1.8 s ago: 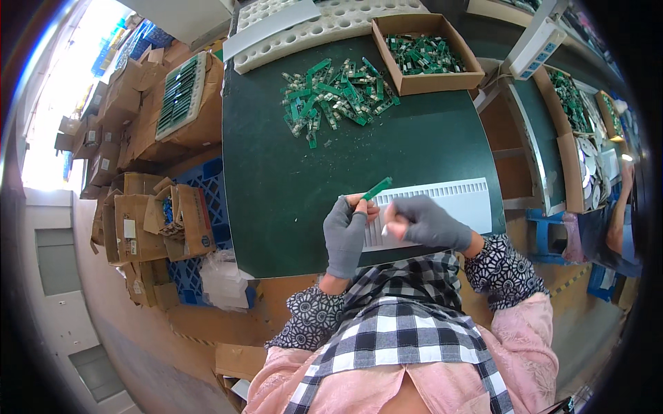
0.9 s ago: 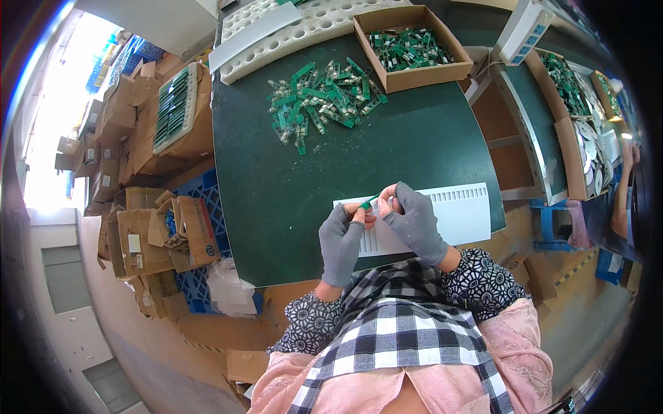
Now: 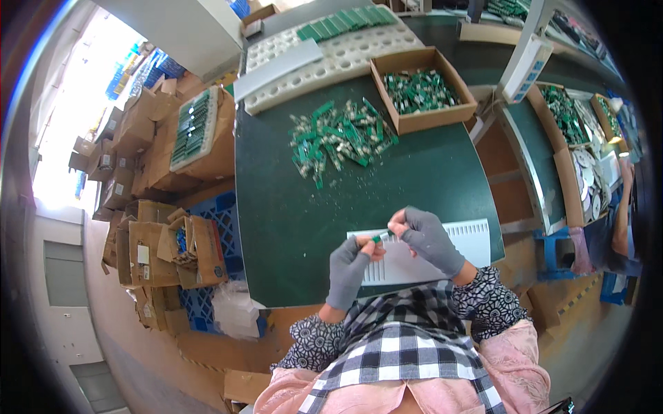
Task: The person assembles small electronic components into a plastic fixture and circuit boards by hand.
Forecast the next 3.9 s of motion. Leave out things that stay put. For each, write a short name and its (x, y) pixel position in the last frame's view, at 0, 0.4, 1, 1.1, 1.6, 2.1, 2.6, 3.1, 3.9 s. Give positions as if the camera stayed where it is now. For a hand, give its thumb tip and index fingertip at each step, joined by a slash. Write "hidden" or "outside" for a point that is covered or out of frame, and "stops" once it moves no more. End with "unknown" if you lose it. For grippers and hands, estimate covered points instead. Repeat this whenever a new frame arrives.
white label sheet: (416, 256) (416, 256) (416, 256) (416, 256) (416, 256) (428, 251) (423, 272) stops
small green circuit board: hidden hidden (364, 193) (371, 208) (384, 214) (377, 214) (377, 216) (394, 247) (392, 246)
left hand: (370, 244)/(376, 242) (349, 181)/(351, 166) (366, 201)/(375, 190) (363, 211)/(372, 204) (369, 228)/(374, 229) (367, 232)/(372, 230) (367, 234)/(372, 233) (382, 253)/(383, 255) (382, 253)/(385, 256)
right hand: (394, 226)/(398, 223) (428, 123)/(429, 120) (381, 203)/(376, 202) (386, 212)/(385, 217) (408, 234)/(409, 230) (395, 241)/(397, 240) (402, 239)/(403, 236) (401, 243)/(402, 243) (400, 244)/(402, 240)

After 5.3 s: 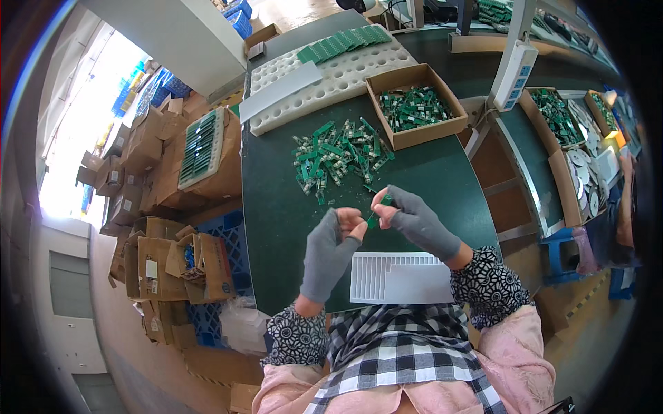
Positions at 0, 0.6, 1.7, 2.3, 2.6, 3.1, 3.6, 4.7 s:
small green circuit board: (379, 211) (382, 221) (398, 243) (396, 250) (396, 249) (397, 251) (398, 244) hidden
small green circuit board: (371, 189) (371, 189) (371, 189) (371, 189) (371, 189) (371, 189) (371, 189) (375, 235)
left hand: (364, 229)/(363, 224) (372, 238)/(377, 238) (385, 252)/(388, 252) (387, 259)/(388, 259) (387, 259)/(388, 259) (387, 260)/(389, 260) (388, 258)/(390, 256) (359, 242)/(366, 247)
right hand: (377, 219)/(374, 210) (402, 238)/(401, 234) (404, 250)/(407, 251) (404, 250)/(406, 246) (404, 250)/(406, 246) (404, 251)/(406, 247) (408, 237)/(409, 233) (402, 238)/(387, 239)

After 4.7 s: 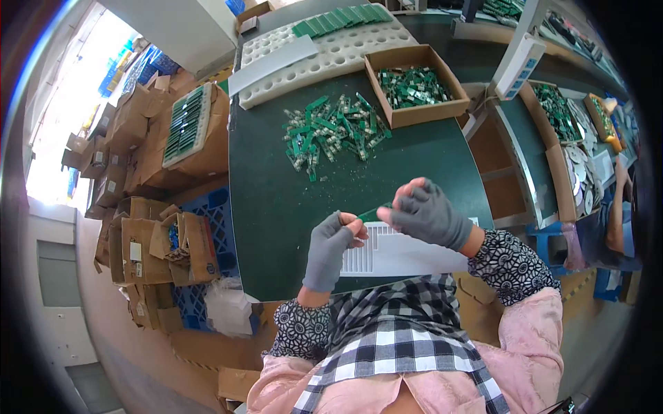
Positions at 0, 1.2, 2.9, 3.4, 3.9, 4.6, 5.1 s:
white label sheet: (409, 249) (409, 249) (409, 249) (409, 249) (409, 249) (409, 249) (401, 236)
small green circuit board: (373, 213) (376, 221) (381, 233) (383, 225) hidden hidden hidden
small green circuit board: hidden hidden hidden hidden hidden (358, 158) (403, 227)
left hand: (354, 221)/(361, 226) (359, 235)/(364, 232) (371, 241)/(375, 241) (370, 240)/(374, 241) (364, 171)/(355, 164) (354, 175)/(349, 178) (387, 250)/(375, 219)
right hand: (399, 218)/(385, 218) (395, 243)/(394, 242) (390, 234)/(392, 230) (390, 225)/(396, 221) (425, 111)/(425, 111) (358, 170)/(359, 171) (406, 235)/(408, 223)

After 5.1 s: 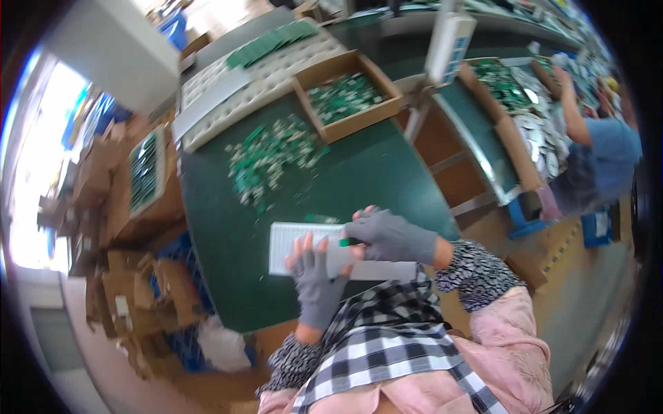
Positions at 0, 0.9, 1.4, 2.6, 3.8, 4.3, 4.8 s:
white label sheet: (344, 254) (349, 243) (345, 245) (359, 252) stops
small green circuit board: (350, 242) (311, 250) (301, 243) (318, 252) (318, 251) hidden hidden
small green circuit board: (321, 218) (321, 218) (321, 218) (321, 218) (321, 218) (321, 218) (328, 247)
left hand: (344, 266)/(324, 240) (300, 264)/(302, 260) (292, 260)/(296, 255) (311, 264)/(312, 263) (310, 266)/(311, 264) (316, 265)/(319, 262) (309, 260)/(310, 253)
right hand: (355, 249)/(355, 237) (392, 265)/(380, 263) (329, 254)/(328, 247) (327, 253)/(330, 251) (326, 243)/(332, 238) (332, 168)/(339, 152) (337, 242)/(342, 244)

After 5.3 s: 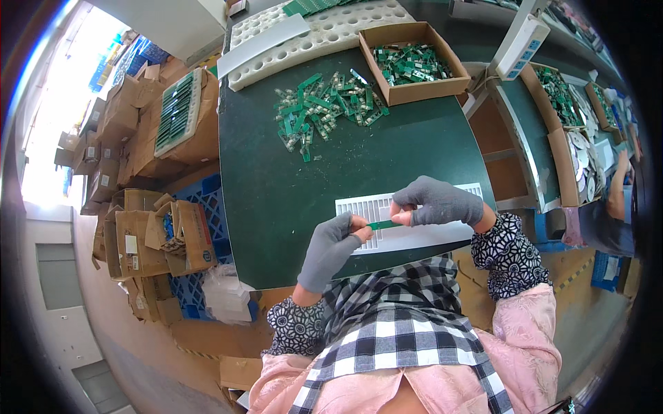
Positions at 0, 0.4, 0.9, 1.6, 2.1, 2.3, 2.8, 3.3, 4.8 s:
small green circuit board: (383, 225) (375, 205) (370, 204) (371, 214) (372, 212) (373, 210) hidden hidden hidden
small green circuit board: hidden hidden hidden hidden hidden hidden hidden (365, 118) (378, 194)
left hand: (366, 230)/(368, 229) (360, 217)/(365, 218) (361, 216)/(364, 217) (361, 224)/(363, 223) (359, 220)/(364, 219) (360, 222)/(363, 219) (362, 222)/(369, 223) (362, 224)/(368, 221) (366, 210)/(370, 209)
right hand: (397, 217)/(400, 217) (388, 246)/(390, 243) (391, 244)/(392, 241) (379, 216)/(384, 213) (378, 214)/(384, 210) (384, 207)/(392, 198) (430, 72)/(430, 75) (373, 126)/(374, 126) (401, 211)/(402, 211)

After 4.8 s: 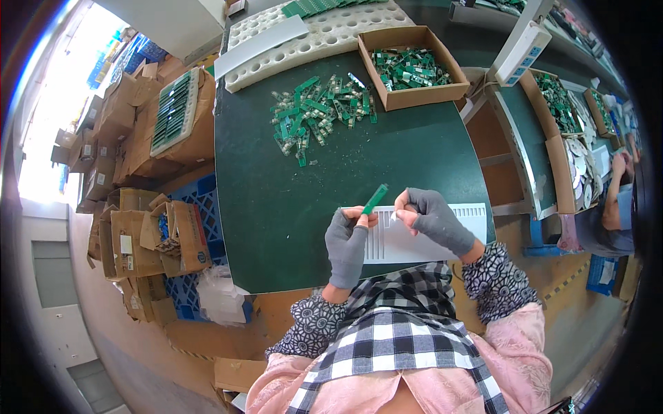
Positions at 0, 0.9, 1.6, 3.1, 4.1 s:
small green circuit board: (374, 200) (381, 213) (381, 215) hidden hidden
left hand: (362, 216)/(366, 214) (370, 225)/(371, 225) (371, 227)/(372, 227) (371, 223)/(376, 225) (346, 207)/(350, 206)
right hand: (397, 218)/(398, 218) (390, 215)/(393, 213) (390, 217)/(392, 214) (369, 126)/(376, 122) (402, 248)/(402, 235)

